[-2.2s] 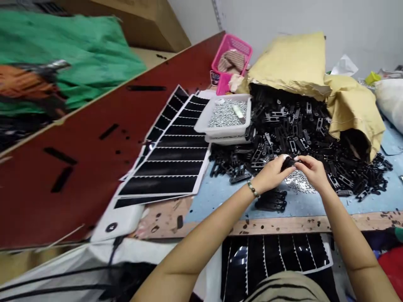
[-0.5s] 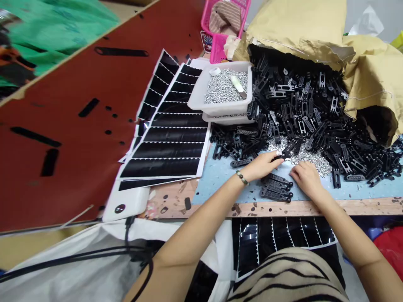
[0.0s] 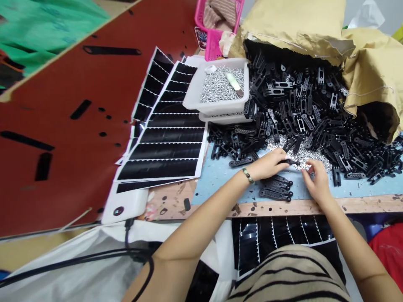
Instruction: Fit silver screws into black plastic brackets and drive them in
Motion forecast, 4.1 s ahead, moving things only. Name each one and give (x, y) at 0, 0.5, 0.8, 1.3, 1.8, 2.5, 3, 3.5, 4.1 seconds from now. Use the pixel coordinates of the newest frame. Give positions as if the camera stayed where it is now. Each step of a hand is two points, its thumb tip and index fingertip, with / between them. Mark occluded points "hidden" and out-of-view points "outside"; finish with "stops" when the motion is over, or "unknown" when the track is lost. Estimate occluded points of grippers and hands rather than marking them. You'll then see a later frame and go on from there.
black plastic bracket: (288, 162) (287, 171) (288, 173) hidden hidden hidden hidden hidden (287, 168)
left hand: (290, 164)/(291, 165) (288, 171)/(292, 172) (287, 170)/(292, 168) (291, 167)/(296, 159) (313, 152)/(314, 154) (282, 169)/(287, 173) (290, 175)/(289, 178) (313, 151)/(312, 155) (281, 177)/(286, 177)
right hand: (304, 171)/(302, 163) (297, 176)/(291, 175) (282, 202)/(286, 185) (315, 167)/(315, 159) (324, 157)/(319, 154) (292, 171)/(290, 174) (314, 156)/(312, 158) (322, 157)/(323, 158) (306, 172)/(305, 170)

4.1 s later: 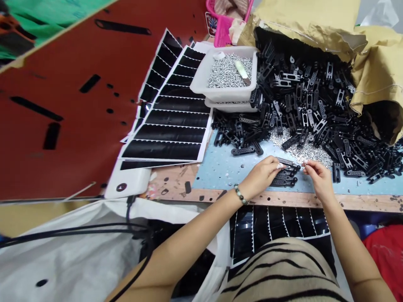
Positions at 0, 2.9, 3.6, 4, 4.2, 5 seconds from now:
black plastic bracket: (281, 184) (281, 184) (281, 184) (305, 183) (301, 182) (306, 183)
left hand: (280, 169)/(286, 170) (285, 178)/(283, 183) (285, 180)/(283, 184) (285, 186)/(282, 179) (276, 191)/(276, 186) (280, 186)/(283, 184)
right hand: (306, 166)/(304, 164) (388, 187)/outside (389, 188)/outside (393, 191)/outside stops

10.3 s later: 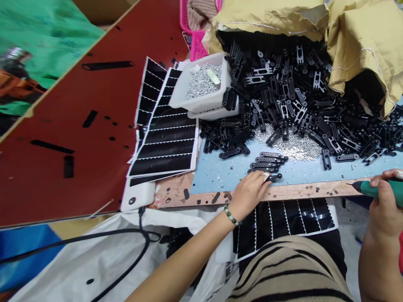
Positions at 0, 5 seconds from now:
right hand: (380, 181)/(398, 181) (361, 204)/(367, 196)

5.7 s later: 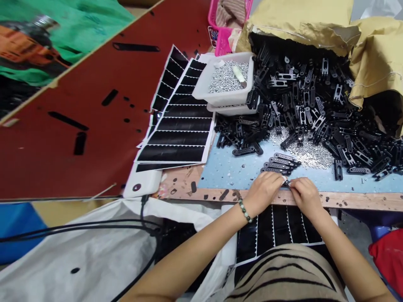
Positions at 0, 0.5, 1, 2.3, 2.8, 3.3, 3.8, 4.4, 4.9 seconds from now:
left hand: (283, 183)/(286, 183) (283, 183)/(286, 184) (281, 185)/(286, 181) (276, 194)/(283, 184) (275, 193)/(281, 183) (272, 194)/(281, 186) (270, 194)/(279, 184) (270, 193)/(279, 185) (271, 189)/(280, 186)

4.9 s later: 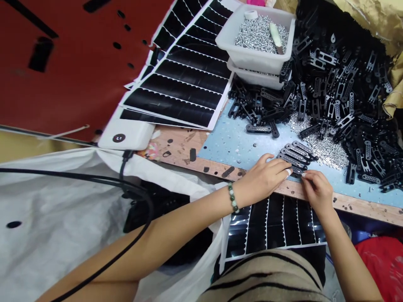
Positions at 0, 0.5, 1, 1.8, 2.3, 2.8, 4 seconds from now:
black plastic bracket: (294, 174) (296, 179) (278, 179) (285, 173) (294, 177) (296, 169) (296, 169)
left hand: (285, 177)/(293, 176) (288, 184)/(293, 178) (283, 174)/(284, 173) (287, 178)/(291, 172) (289, 180)/(294, 172) (295, 172)/(303, 140) (296, 174)/(303, 148)
right hand: (306, 180)/(301, 179) (312, 179)/(307, 177) (300, 179)/(300, 181) (341, 166)/(349, 156) unknown

